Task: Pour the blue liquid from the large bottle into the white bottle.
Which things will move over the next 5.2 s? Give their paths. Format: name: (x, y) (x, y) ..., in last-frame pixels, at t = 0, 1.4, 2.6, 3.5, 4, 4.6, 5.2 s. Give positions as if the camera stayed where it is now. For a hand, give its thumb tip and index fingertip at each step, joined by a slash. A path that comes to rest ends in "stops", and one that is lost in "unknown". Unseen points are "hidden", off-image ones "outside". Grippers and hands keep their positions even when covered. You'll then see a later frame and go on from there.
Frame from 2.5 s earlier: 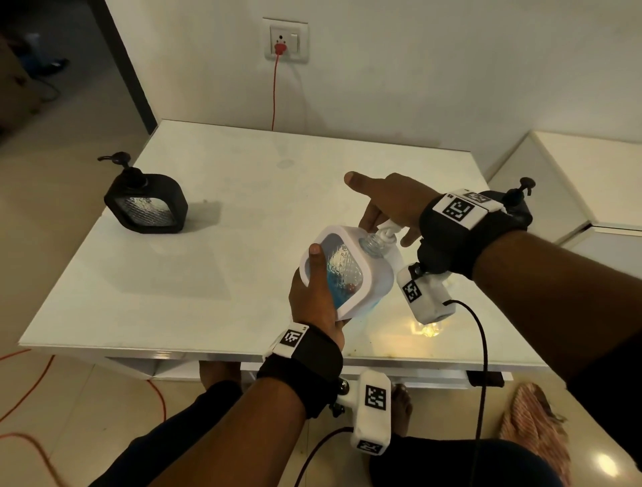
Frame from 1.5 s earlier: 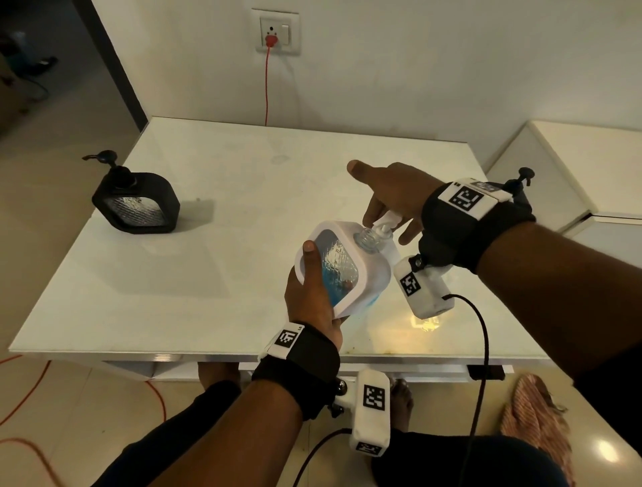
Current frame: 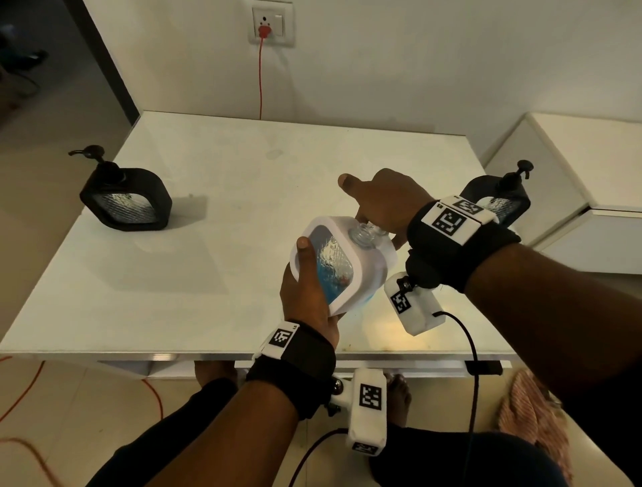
right hand: (342, 174)/(359, 215) (334, 181)/(360, 212) (329, 171)/(357, 219) stops

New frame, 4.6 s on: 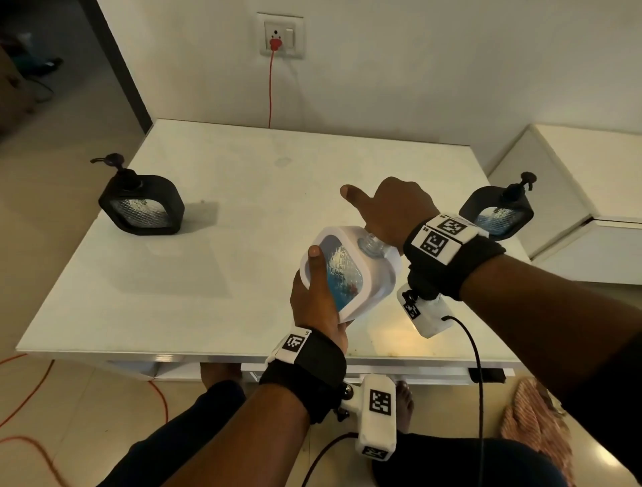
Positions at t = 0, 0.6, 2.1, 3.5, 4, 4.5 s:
right hand: (343, 185)/(374, 221) (341, 183)/(372, 220) (339, 179)/(374, 223) (348, 166)/(356, 231) (365, 181)/(365, 222) (353, 184)/(369, 223)

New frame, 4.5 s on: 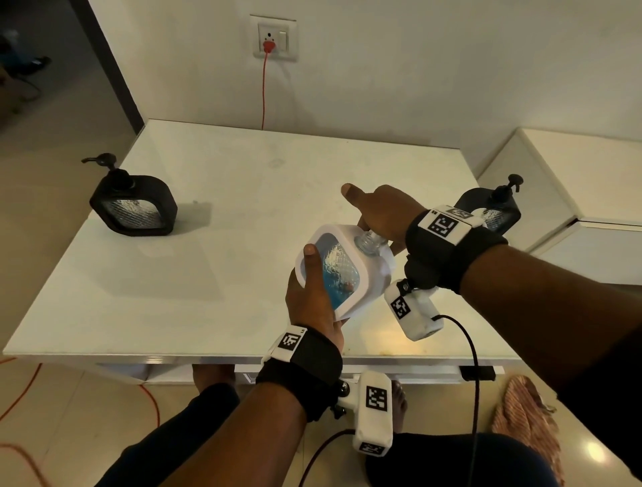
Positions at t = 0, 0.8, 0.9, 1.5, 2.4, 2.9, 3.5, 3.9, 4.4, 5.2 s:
right hand: (346, 184)/(361, 223) (342, 169)/(358, 224) (340, 173)/(358, 230) (339, 172)/(364, 224) (346, 161)/(365, 224) (348, 165)/(355, 231) (343, 175)/(362, 230) (338, 172)/(363, 227) (340, 169)/(363, 226) (337, 178)/(369, 224)

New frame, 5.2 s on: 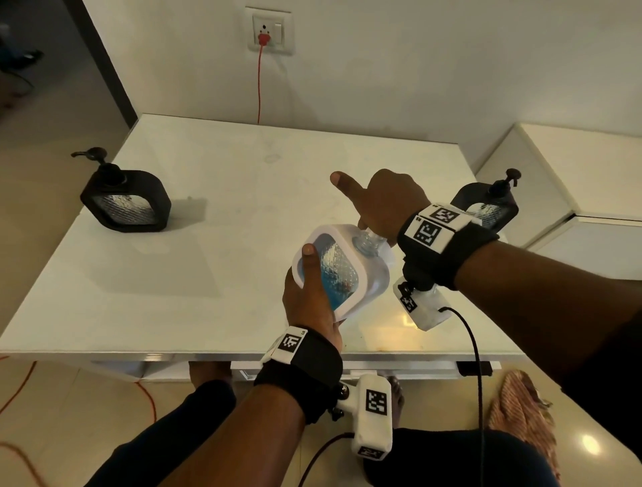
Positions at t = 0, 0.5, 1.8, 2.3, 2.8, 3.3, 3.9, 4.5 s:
right hand: (333, 172)/(366, 219) (334, 170)/(367, 220) (333, 174)/(366, 220) (334, 171)/(371, 219) (337, 168)/(371, 222) (336, 167)/(370, 220) (340, 163)/(369, 222) (338, 167)/(353, 227)

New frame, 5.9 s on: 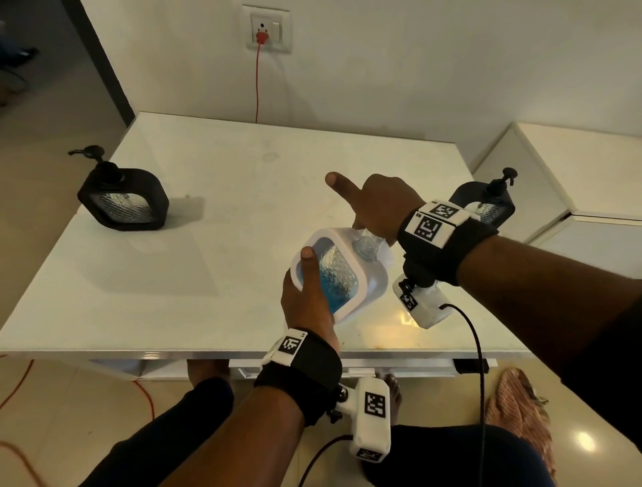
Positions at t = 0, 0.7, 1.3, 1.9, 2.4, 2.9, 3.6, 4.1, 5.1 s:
right hand: (328, 172)/(360, 227) (325, 172)/(362, 221) (327, 170)/(358, 226) (329, 167)/(356, 224) (328, 170)/(358, 223) (325, 175)/(360, 225) (322, 175)/(362, 227) (329, 168)/(359, 228) (336, 156)/(351, 228)

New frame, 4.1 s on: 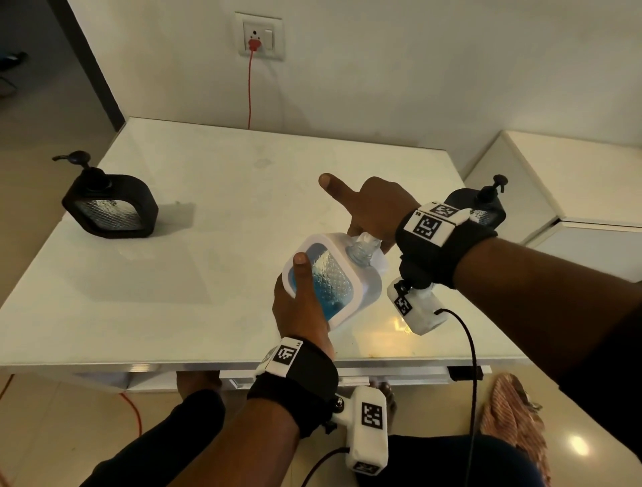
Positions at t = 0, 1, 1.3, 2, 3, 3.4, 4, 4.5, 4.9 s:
right hand: (322, 175)/(352, 235) (329, 162)/(345, 235) (342, 164)/(332, 224) (367, 291)/(350, 246) (337, 182)/(339, 225) (338, 197)/(345, 231) (346, 211)/(351, 224) (338, 205)/(350, 232) (335, 203)/(346, 232)

